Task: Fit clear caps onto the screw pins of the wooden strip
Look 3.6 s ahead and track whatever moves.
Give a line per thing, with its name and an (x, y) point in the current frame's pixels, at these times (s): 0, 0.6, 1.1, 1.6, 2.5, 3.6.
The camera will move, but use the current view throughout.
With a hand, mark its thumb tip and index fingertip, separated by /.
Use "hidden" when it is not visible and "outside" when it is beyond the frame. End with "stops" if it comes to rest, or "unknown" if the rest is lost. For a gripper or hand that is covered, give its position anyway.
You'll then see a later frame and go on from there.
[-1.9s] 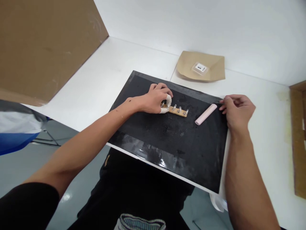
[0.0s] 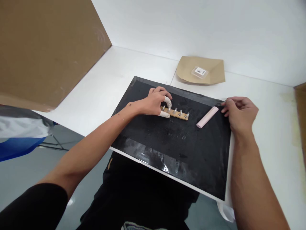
clear nail-shaped cap on a metal pin: (169, 110) (169, 109) (169, 109) (171, 109) (158, 132) (158, 132)
left hand: (168, 116)/(167, 109) (166, 113)/(167, 111) (167, 111)/(168, 110) (167, 109)/(168, 109) (158, 138)/(160, 127) (159, 132)/(156, 132)

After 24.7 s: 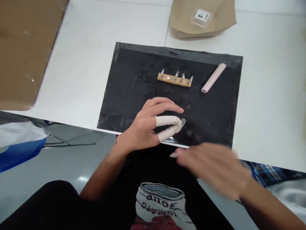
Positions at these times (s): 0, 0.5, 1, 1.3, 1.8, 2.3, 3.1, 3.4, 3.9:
clear nail-shaped cap on a metal pin: (183, 122) (179, 116) (168, 80) (169, 76) (167, 73) (168, 71) (168, 77) (169, 77) hidden
thin white stick tool: (173, 155) (162, 153) (158, 156) (157, 153) (152, 154) (152, 154) (153, 154) stops
left hand: (177, 126)/(182, 124) (175, 119)/(178, 118) (165, 84)/(168, 82) (166, 78)/(167, 76) (166, 76)/(164, 63) (163, 74)/(160, 55) (163, 75)/(165, 65) (164, 76)/(167, 68) (159, 77)/(163, 79)
right hand: (180, 154)/(177, 146) (174, 151)/(169, 146) (163, 158)/(160, 154) (162, 155)/(160, 151) (157, 156)/(155, 152) (157, 155)/(153, 151) (159, 155)/(155, 150) stops

